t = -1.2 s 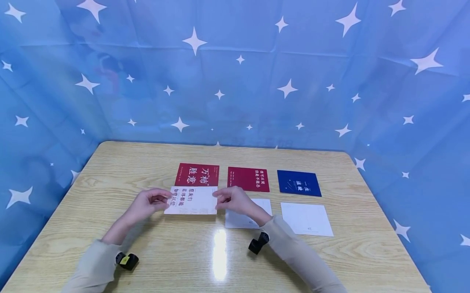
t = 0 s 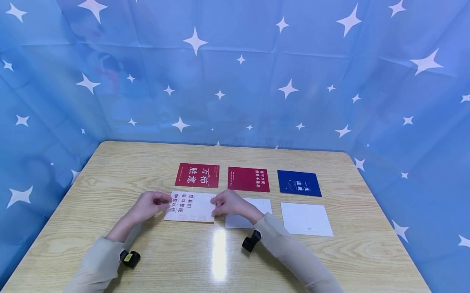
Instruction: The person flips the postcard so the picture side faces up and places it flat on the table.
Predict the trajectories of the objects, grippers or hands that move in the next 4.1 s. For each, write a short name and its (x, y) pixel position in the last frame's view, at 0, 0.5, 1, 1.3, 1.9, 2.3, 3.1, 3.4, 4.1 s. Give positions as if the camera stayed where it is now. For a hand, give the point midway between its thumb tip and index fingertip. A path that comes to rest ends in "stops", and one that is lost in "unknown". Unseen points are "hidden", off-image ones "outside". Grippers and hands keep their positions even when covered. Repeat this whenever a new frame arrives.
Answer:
left hand: (176, 203) (179, 201) (200, 197) (215, 197) (236, 199) (238, 203) stops
right hand: (216, 208) (221, 203) (235, 199) (245, 198) (263, 201) (266, 203) stops

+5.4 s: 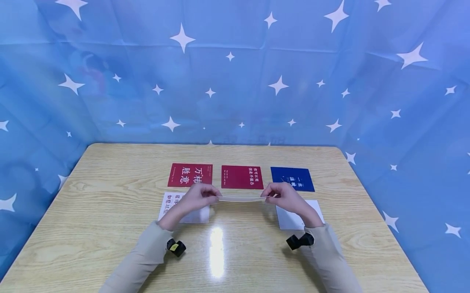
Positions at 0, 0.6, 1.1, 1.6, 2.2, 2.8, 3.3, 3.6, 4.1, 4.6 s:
white postcard with red Chinese text: (242, 199) (242, 201) (242, 205) (241, 207) stops
left hand: (225, 198) (226, 205) (226, 208) (228, 209) (229, 209) (244, 199) (270, 201) (283, 204) (290, 202) (287, 208)
right hand: (271, 199) (269, 208) (268, 211) (267, 215) (266, 217) (278, 200) (291, 199) (300, 200) (315, 202) (317, 205)

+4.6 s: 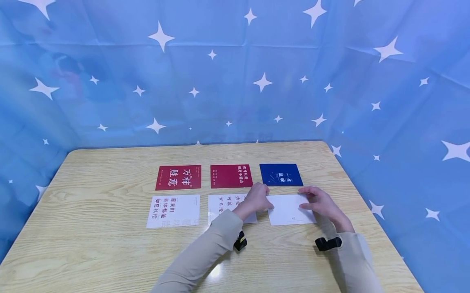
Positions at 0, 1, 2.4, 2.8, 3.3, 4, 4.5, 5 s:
white postcard with red and grey Chinese text: (290, 209) (291, 210) (293, 192) (296, 189) (297, 188) (297, 190) (296, 192) (295, 196)
left hand: (276, 204) (277, 203) (277, 190) (279, 188) (281, 187) (281, 186) (281, 187) (281, 195)
right hand: (306, 199) (306, 200) (322, 191) (326, 190) (326, 189) (325, 192) (324, 193) (321, 197)

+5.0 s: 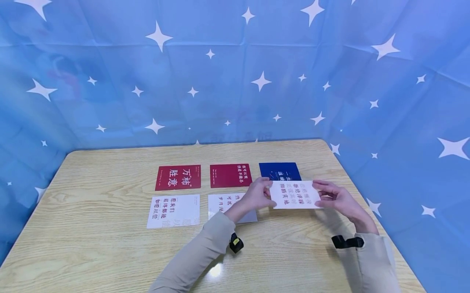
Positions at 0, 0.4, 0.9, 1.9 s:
white postcard with red and grey Chinese text: (295, 195) (293, 199) (292, 202) (290, 205)
left hand: (280, 193) (281, 201) (280, 208) (279, 214)
right hand: (321, 195) (318, 200) (316, 204) (313, 203)

